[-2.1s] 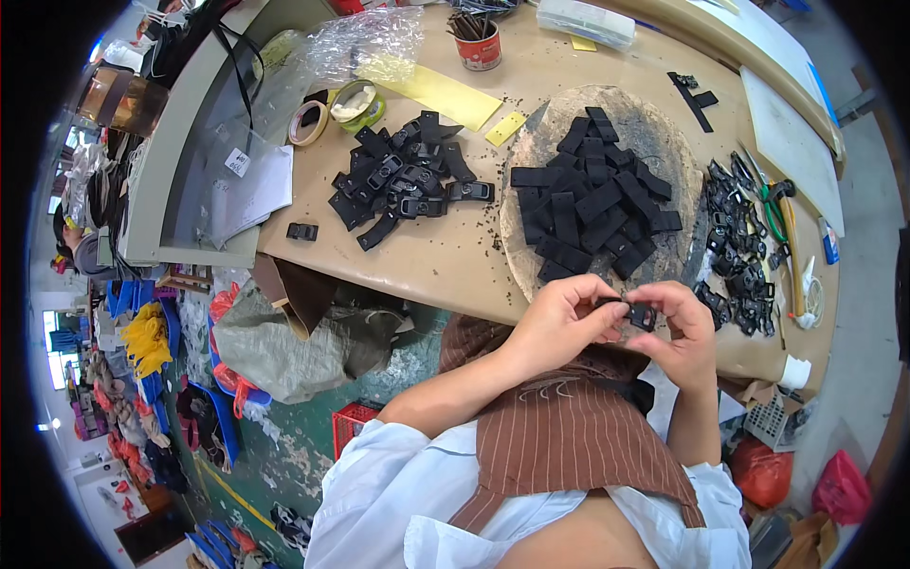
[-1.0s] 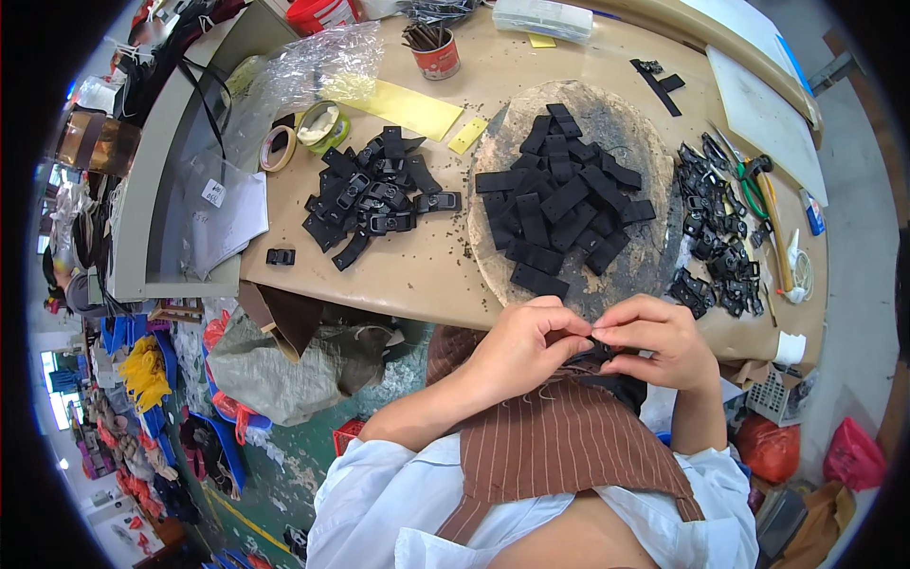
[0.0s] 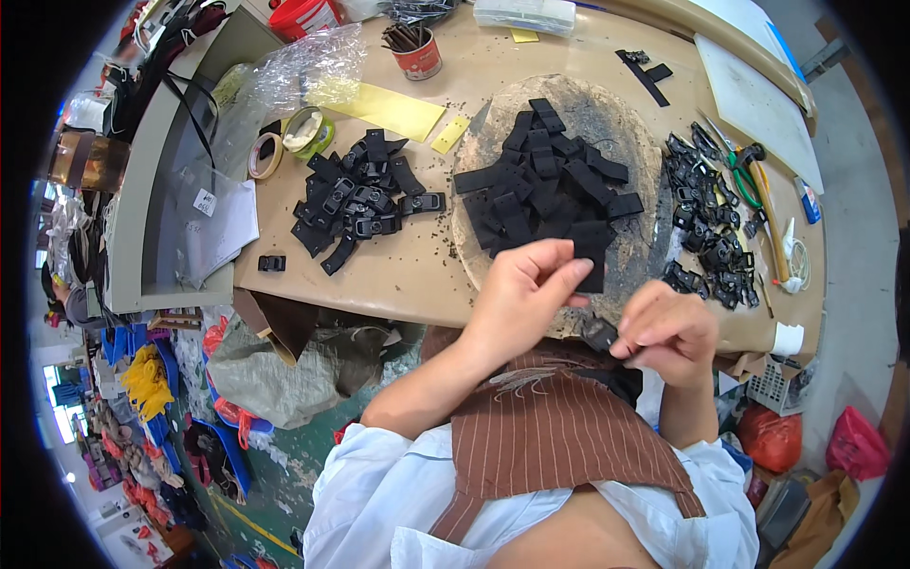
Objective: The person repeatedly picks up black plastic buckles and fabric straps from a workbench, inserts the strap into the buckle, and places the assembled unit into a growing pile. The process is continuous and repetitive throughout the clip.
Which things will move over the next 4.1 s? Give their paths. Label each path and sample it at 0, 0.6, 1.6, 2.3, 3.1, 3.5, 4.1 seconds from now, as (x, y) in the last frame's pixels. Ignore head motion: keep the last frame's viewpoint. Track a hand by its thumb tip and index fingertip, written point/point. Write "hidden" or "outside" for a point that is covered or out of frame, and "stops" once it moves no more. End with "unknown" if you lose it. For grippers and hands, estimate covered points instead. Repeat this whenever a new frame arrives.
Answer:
black plastic buckle: (600, 334) (615, 313) (603, 308) (597, 299) (359, 172) hidden hidden
black fabric strap: (589, 259) (610, 292) (586, 303) (592, 299) (359, 171) hidden hidden
black plastic buckle: hidden hidden hidden hidden hidden (599, 282) (587, 298)
left hand: (581, 264)/(593, 261) (593, 319)/(605, 294) (580, 320)/(579, 300) (566, 310)/(570, 290) (372, 194)/(344, 179) (590, 270)/(598, 270) (579, 288)/(583, 280)
right hand: (621, 364)/(636, 338) (618, 321)/(631, 301) (617, 307)/(616, 289) (618, 291)/(612, 282) (720, 217)/(720, 207) (627, 284)/(613, 273) (594, 313)/(596, 289)

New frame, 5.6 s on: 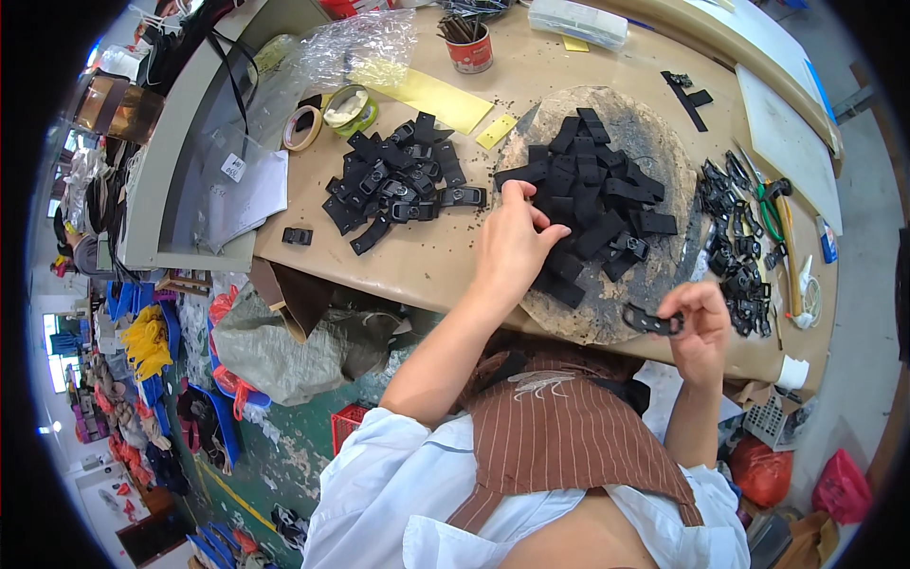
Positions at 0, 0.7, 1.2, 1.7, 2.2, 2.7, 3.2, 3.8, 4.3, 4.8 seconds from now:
black plastic buckle: (651, 321) (637, 333) (632, 330) (628, 318) (629, 301) (625, 298) (616, 288) (520, 225) hidden hidden
black fabric strap: hidden (626, 282) (634, 309) (632, 309) (626, 290) (623, 288) (615, 279) (518, 222) (445, 159) (445, 159)
black plastic buckle: (631, 246) (631, 246) (631, 246) (631, 246) (631, 246) (631, 246) (631, 246) (631, 246) (659, 229) (589, 301)
left hand: (559, 227)/(529, 201) (607, 298)/(619, 279) (615, 324)/(630, 301) (621, 341)/(625, 306) (604, 304)/(603, 281) (602, 294)/(604, 287) (591, 277)/(599, 273) (484, 222)/(492, 199) (587, 283)/(580, 231) (603, 304)/(610, 302)
right hand: (676, 332)/(683, 305) (645, 355)/(667, 338) (639, 337)/(653, 320) (640, 316)/(645, 289) (649, 307)/(652, 288) (651, 291)/(646, 277) (647, 284)/(637, 279) (645, 278)/(652, 260) (677, 245)/(674, 233) (609, 320)/(614, 294)

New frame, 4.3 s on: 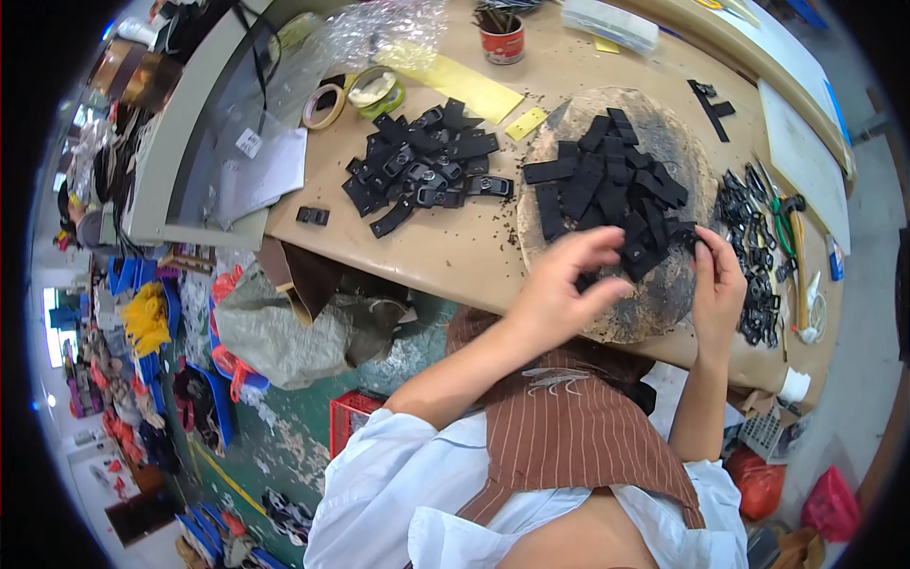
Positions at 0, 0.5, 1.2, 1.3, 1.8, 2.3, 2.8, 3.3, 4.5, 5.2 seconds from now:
black plastic buckle: (682, 233) (612, 298) (623, 304) (635, 345) (656, 333) (677, 322) (663, 335) (657, 329) (662, 324) (659, 314)
black fabric strap: hidden hidden hidden hidden hidden hidden (639, 277) (649, 306) (660, 316) (651, 304)
left hand: (613, 280)/(609, 228) (627, 302)/(633, 301) (625, 320)/(624, 322) (623, 351)/(625, 349) (611, 376)/(611, 371) (620, 246)/(604, 230) (632, 295)/(641, 272) (632, 322)/(635, 319) (640, 344)/(650, 312) (632, 311)/(630, 295)
right hand: (699, 250)/(696, 239) (633, 318)/(641, 292) (619, 345)/(644, 316) (634, 367)/(640, 317) (629, 400)/(629, 379) (679, 344)/(692, 315) (661, 355)/(677, 333) (663, 334)/(668, 312) (665, 324)/(672, 304) (670, 317)/(679, 298)

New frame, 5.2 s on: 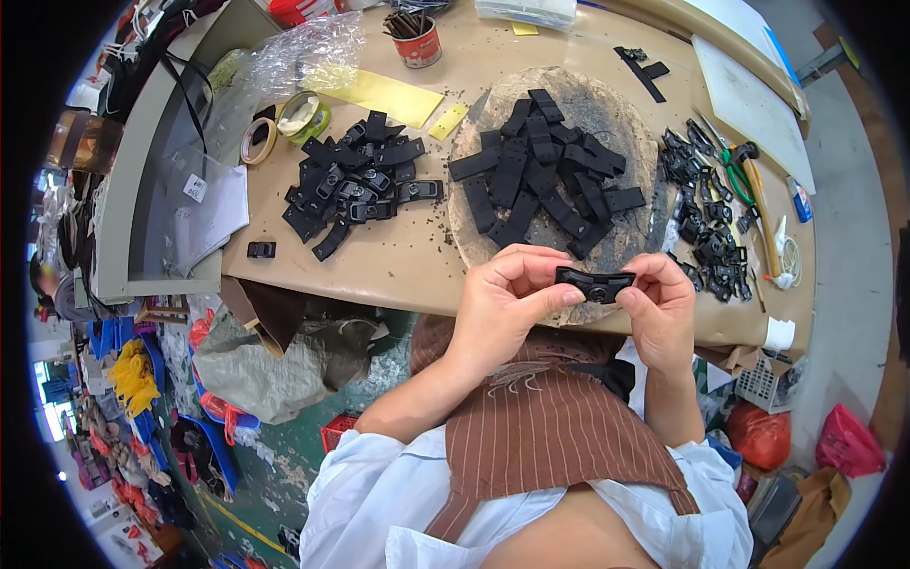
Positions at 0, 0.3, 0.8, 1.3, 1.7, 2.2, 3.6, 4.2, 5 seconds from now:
black plastic buckle: (597, 290) (597, 295) (588, 280) (408, 183) hidden hidden hidden hidden hidden
black fabric strap: (594, 280) (595, 285) (588, 272) (410, 182) (397, 163) (397, 163) (397, 163) (397, 163) hidden
black plastic buckle: hidden hidden hidden (672, 267) (698, 245) (592, 319) (606, 344) (628, 318) (630, 307)
black strap with attached buckle: hidden hidden hidden hidden hidden hidden hidden (591, 219) (370, 178)
left hand: (574, 292)/(570, 275) (571, 291)/(574, 280) (560, 272)/(563, 272) (394, 182)/(385, 175) (507, 235)/(489, 200) (580, 307)/(589, 306) (593, 316)/(599, 306) (573, 230)/(583, 213) (513, 252)/(528, 235)
right hand: (619, 290)/(626, 269) (624, 286)/(619, 277) (618, 273)/(611, 266) (662, 287)/(673, 251) (694, 250)/(693, 237) (597, 336)/(593, 303) (632, 362)/(636, 339) (645, 320)/(656, 287) (644, 318)/(655, 295)

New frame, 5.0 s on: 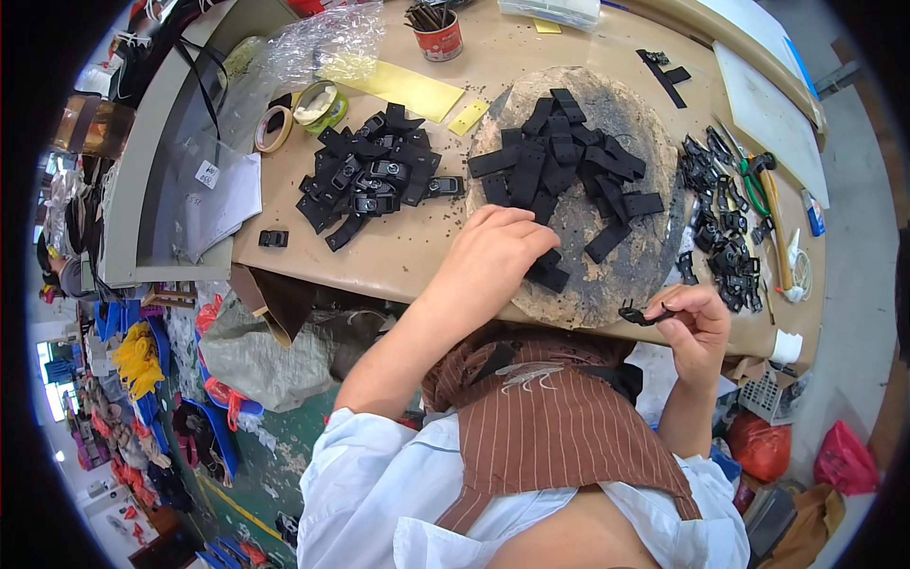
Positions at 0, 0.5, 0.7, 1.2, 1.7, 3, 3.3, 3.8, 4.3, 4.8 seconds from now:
black plastic buckle: (646, 314) (623, 341) (626, 323) (614, 314) (620, 318) (621, 311) (614, 309) (615, 287) (615, 298) (564, 262)
black fabric strap: hidden (602, 263) (609, 267) (612, 295) (623, 298) (623, 307) (597, 304) (614, 277) (613, 291) (565, 254)
left hand: (530, 252)/(547, 236) (593, 261)/(604, 251) (599, 278)/(617, 265) (592, 312)/(612, 293) (602, 313)/(620, 289) (596, 329)/(612, 301) (591, 322)/(598, 293) (588, 287)/(587, 264) (589, 300)/(592, 282) (531, 247)/(528, 238)
right hand: (659, 326)/(671, 304) (644, 349)/(660, 332) (641, 337)/(659, 318) (629, 319)/(637, 298) (629, 327)/(639, 307) (627, 327)/(625, 294) (628, 321)/(637, 294) (634, 298)/(639, 280) (640, 295)/(636, 282) (620, 289)/(616, 258)

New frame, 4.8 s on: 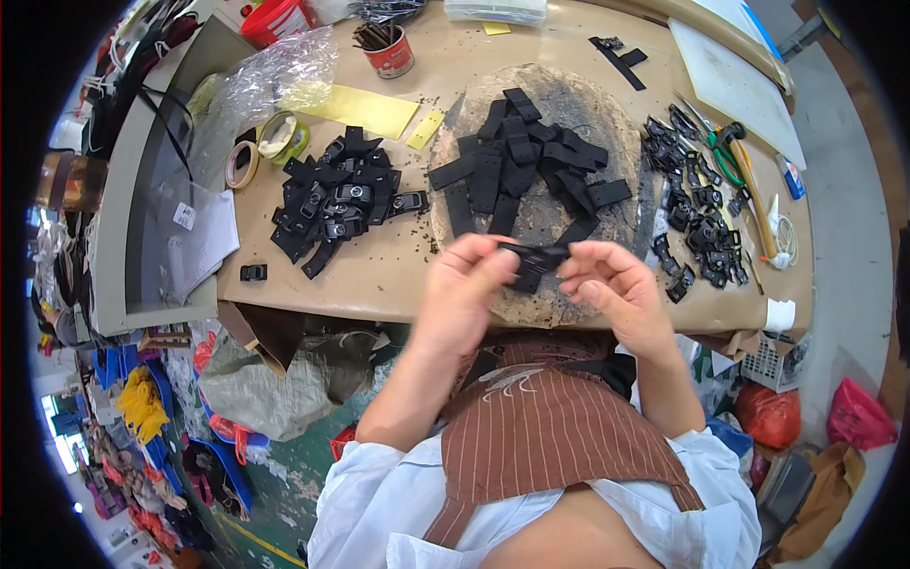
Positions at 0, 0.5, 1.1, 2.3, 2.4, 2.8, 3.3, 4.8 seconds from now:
black plastic buckle: hidden (686, 234) (575, 325) (569, 351) (569, 351) (607, 326) (586, 314) (587, 302)
black fabric strap: (503, 218) (503, 218) (503, 218) (503, 218) (503, 218) (505, 215) (567, 260) (584, 295)
left hand: (497, 252)/(493, 243) (406, 217)/(383, 194) (561, 312)/(573, 309) (560, 339)/(566, 334) (563, 333)/(567, 329) (499, 227)/(483, 210) (557, 271)/(572, 256) (572, 318)/(579, 288)
right hand: (594, 282)/(586, 252) (680, 242)/(679, 231) (585, 343)/(583, 314) (580, 364)/(568, 337) (580, 359)/(572, 338) (628, 354)/(626, 318) (602, 335)/(617, 310) (594, 313)/(594, 277)

